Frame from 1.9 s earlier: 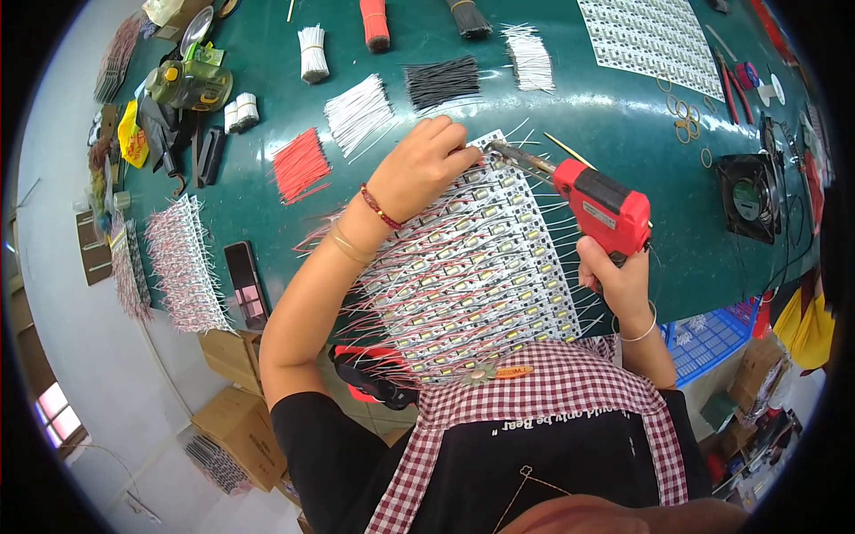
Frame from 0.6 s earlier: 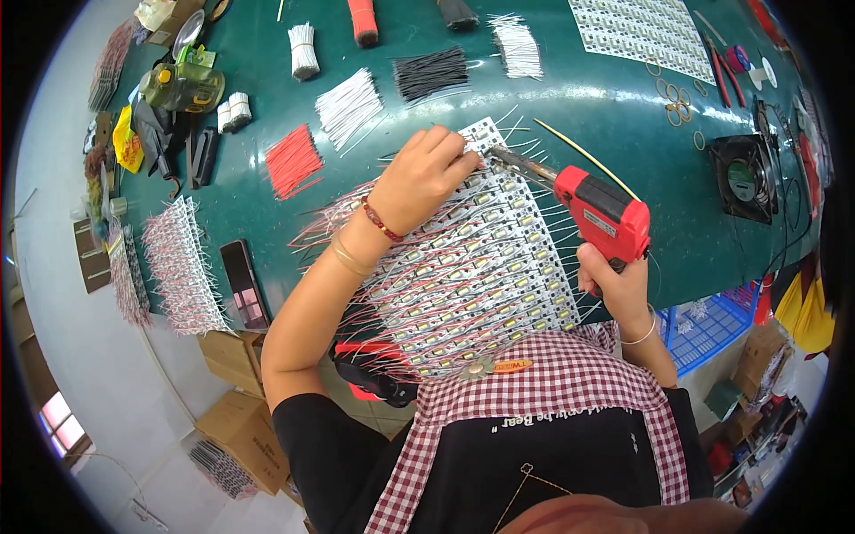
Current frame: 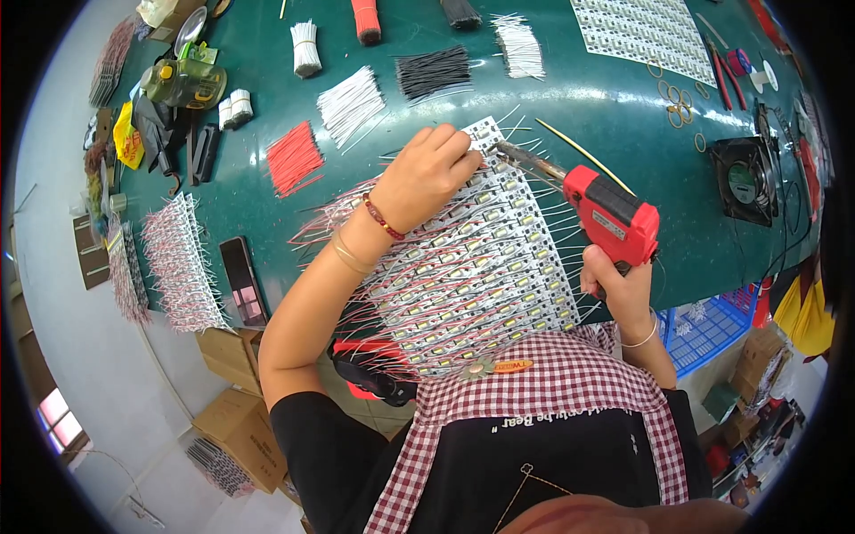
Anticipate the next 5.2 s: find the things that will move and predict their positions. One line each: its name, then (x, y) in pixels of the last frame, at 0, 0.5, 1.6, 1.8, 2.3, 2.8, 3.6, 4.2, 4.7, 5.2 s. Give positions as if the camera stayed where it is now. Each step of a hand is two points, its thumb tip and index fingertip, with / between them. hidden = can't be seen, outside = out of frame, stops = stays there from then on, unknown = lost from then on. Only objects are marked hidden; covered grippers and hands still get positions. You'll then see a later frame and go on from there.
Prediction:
red soldering gun: (605, 214) (597, 216) (610, 235) (609, 236) (602, 245) (610, 242) (627, 240) (608, 239) (642, 252) (622, 263)
left hand: (466, 170)/(477, 160) (466, 172)/(473, 162) (474, 186)/(486, 174) (475, 187)/(486, 174) (475, 187)/(479, 179) (473, 185)/(478, 178) (477, 185)/(487, 175) (476, 187)/(483, 178) (475, 184)/(488, 174) (485, 206)/(499, 193)
right hand: (586, 248)/(583, 229) (580, 249)/(581, 239) (591, 269)/(588, 254) (592, 269)/(588, 252) (577, 284)/(583, 271) (581, 282)/(586, 270) (599, 273)/(598, 250) (586, 277)/(587, 266) (617, 286)/(611, 249) (596, 295)/(595, 269)

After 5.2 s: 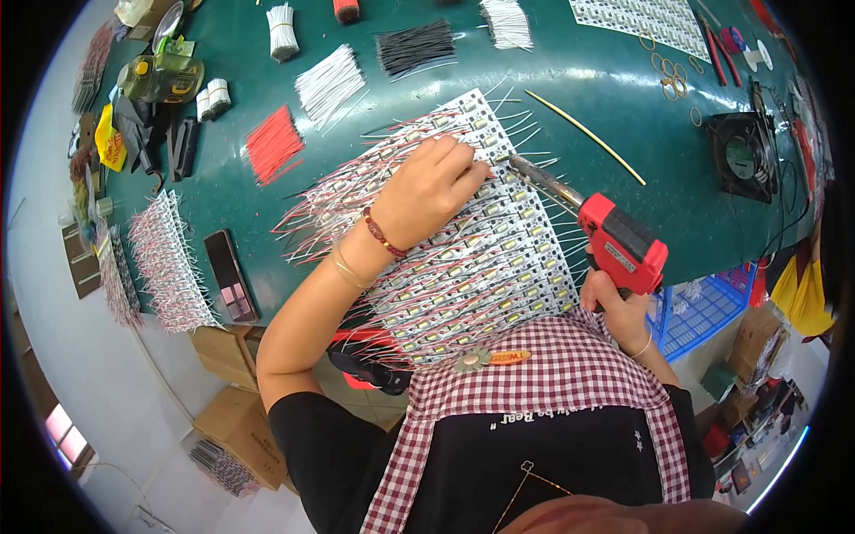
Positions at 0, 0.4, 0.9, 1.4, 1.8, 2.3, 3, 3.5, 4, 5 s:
red soldering gun: (617, 240) (609, 245) (608, 244) (634, 249) (632, 260) (619, 265) (620, 266) (627, 281) (621, 249) (631, 247)
small bunch of short red wires: hidden hidden hidden hidden hidden hidden hidden (506, 203) (553, 267) (566, 285)
left hand: (471, 183)/(485, 169) (472, 183)/(486, 171) (472, 183)/(486, 171) (477, 182)/(486, 173) (476, 183)/(486, 173) (486, 201)/(501, 186) (482, 197)/(494, 185) (490, 218)/(495, 206) (534, 270)/(541, 263) (550, 287)/(552, 282)
right hand: (592, 274)/(590, 246) (580, 283)/(582, 269) (580, 283)/(585, 259) (605, 281)/(604, 254) (602, 291)/(600, 257) (592, 296)/(589, 269) (591, 298)/(591, 266) (598, 310)/(595, 287) (574, 299)/(578, 254) (581, 290)/(588, 248)

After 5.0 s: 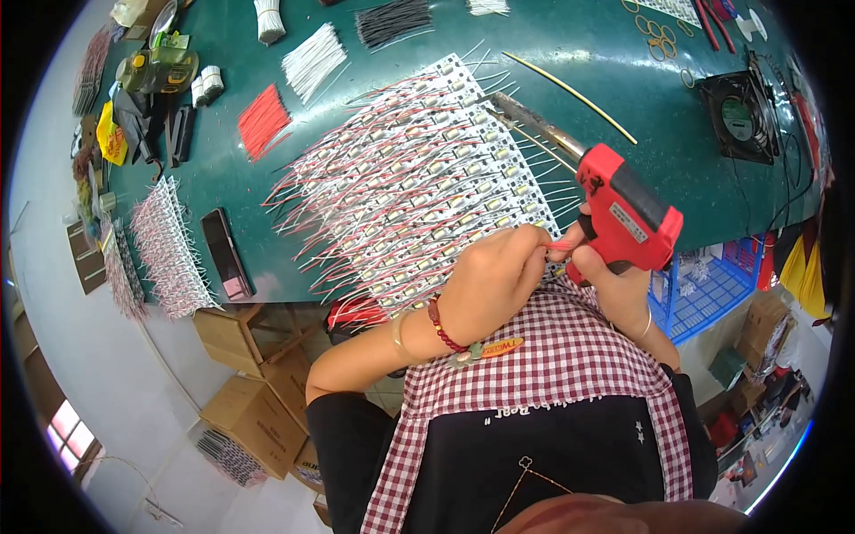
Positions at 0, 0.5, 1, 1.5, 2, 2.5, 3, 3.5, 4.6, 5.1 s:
red soldering gun: (621, 204) (644, 207) (620, 234) (610, 241) (611, 242) (622, 240) (625, 250) (614, 257) (621, 259) (625, 268)
small bunch of short red wires: (554, 247) (495, 189) (489, 163) (490, 166) (490, 167) (490, 166) (498, 176) (499, 183) (499, 182) hidden
left hand: (538, 251)/(539, 245) (475, 195)/(482, 190) (465, 179)/(484, 162) (470, 176)/(485, 162) (470, 178)/(483, 163) (476, 176)/(483, 163) (480, 196)/(490, 179) (479, 196)/(497, 178) (481, 198)/(488, 183) (472, 216)/(486, 196)
right hand: (569, 251)/(576, 208) (607, 247)/(601, 203) (592, 265)/(591, 244) (586, 267)/(587, 263) (582, 276)/(583, 258) (592, 270)/(591, 251) (597, 280)/(596, 258) (584, 292)/(584, 273) (588, 290)/(587, 278) (592, 297)/(591, 288)

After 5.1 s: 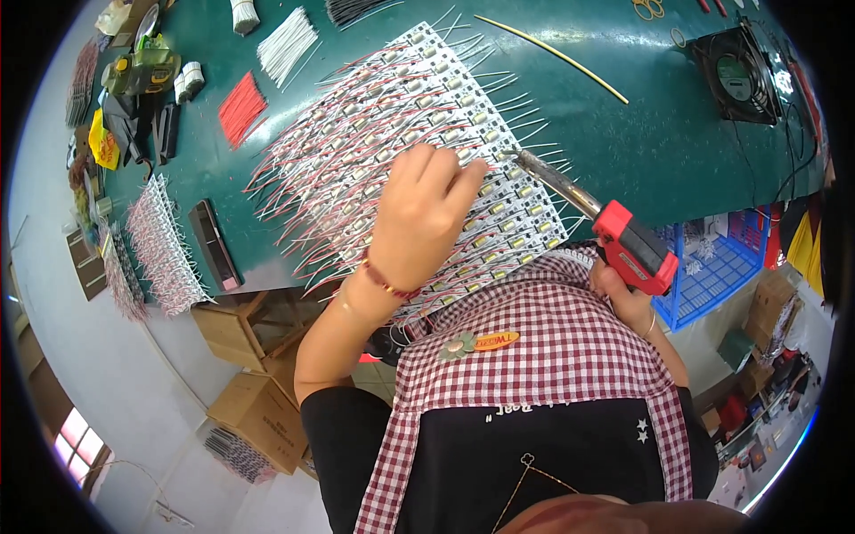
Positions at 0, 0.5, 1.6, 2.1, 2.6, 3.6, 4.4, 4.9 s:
red soldering gun: (629, 244) (622, 248) (616, 248) (618, 248) (619, 248) (612, 246) (645, 241) (602, 193)
left hand: (460, 189)/(473, 167) (469, 183)/(488, 163) (478, 187)/(485, 165) (478, 189)/(481, 167) (476, 188)/(482, 169) (478, 184)/(479, 170) (388, 199)/(401, 174) (547, 255)/(551, 250)
right hand: (595, 276)/(594, 266) (588, 281)/(587, 270) (583, 282)/(582, 269) (583, 279)/(583, 266) (585, 278)/(584, 261) (582, 274)/(581, 262) (608, 264)/(605, 244) (566, 250)/(563, 241)

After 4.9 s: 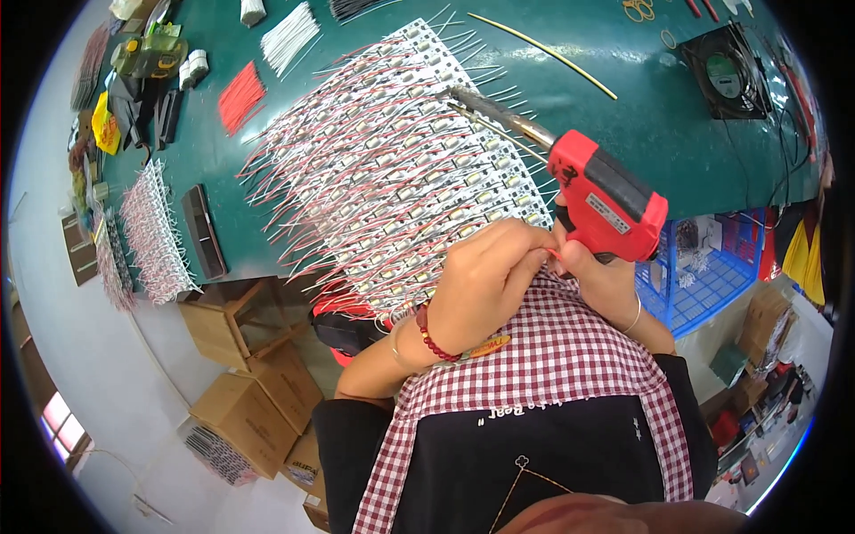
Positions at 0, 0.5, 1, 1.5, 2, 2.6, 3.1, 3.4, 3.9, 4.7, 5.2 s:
red soldering gun: (598, 191) (615, 210) (607, 217) (650, 216) (620, 257) (626, 262) (632, 276) (622, 279) (625, 282) (621, 293) (623, 301)
small bunch of short red wires: (550, 252) (554, 247) (549, 246) (494, 190) (491, 171) hidden hidden hidden hidden hidden hidden
left hand: (542, 254)/(546, 248) (542, 252)/(538, 249) (533, 249)/(532, 245) (474, 209)/(482, 200) (466, 191)/(480, 178) (469, 191)/(481, 177) (482, 210)/(491, 195) (481, 208)/(491, 192) (480, 206)/(498, 191) (487, 222)/(506, 208) (492, 225)/(509, 209)
right hand: (561, 249)/(558, 241) (557, 257)/(564, 215) (553, 252)/(558, 238) (598, 244)/(603, 204) (584, 286)/(586, 273) (587, 287)/(587, 275) (594, 299)/(593, 289) (583, 305)/(585, 291) (585, 305)/(586, 293) (581, 317)/(586, 309) (582, 324)/(586, 314)

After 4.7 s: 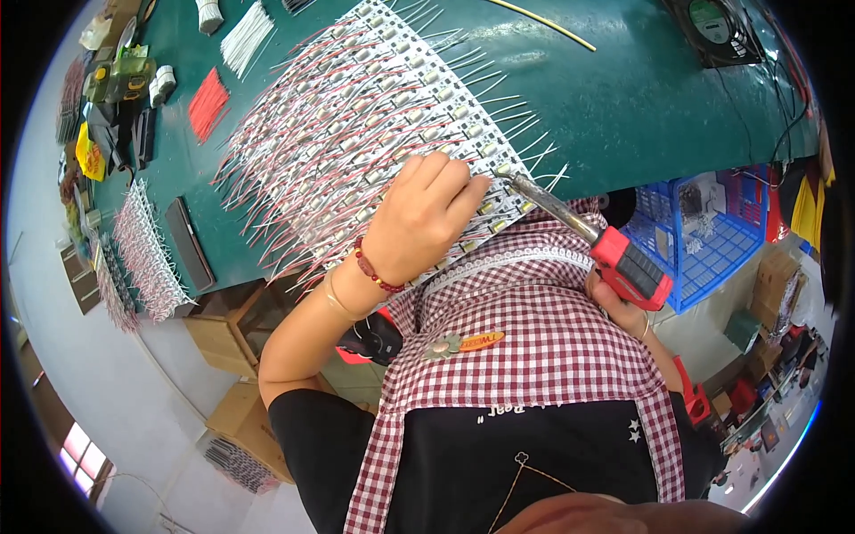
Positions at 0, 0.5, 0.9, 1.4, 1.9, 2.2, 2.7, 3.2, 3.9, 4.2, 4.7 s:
red soldering gun: (625, 264) (628, 273) (628, 272) (639, 274) (627, 279) (627, 285) (622, 286) (630, 286) (629, 293) (622, 295) (624, 297)
left hand: (467, 199)/(486, 182) (473, 202)/(489, 182) (472, 204)/(479, 183) (463, 199)/(481, 177) (484, 217)/(501, 199) (485, 219)/(501, 200) (483, 220)/(500, 199) (480, 218)/(497, 199) (492, 236)/(502, 215) (493, 236)/(508, 214) (490, 236)/(499, 218)
right hand: (584, 293)/(589, 284) (586, 300)/(590, 290) (586, 299)/(590, 289) (597, 300)/(596, 299) (589, 306)/(592, 299) (588, 311)/(592, 301) (586, 309)/(591, 298) (591, 311)/(592, 303) (593, 317)/(598, 308) stops

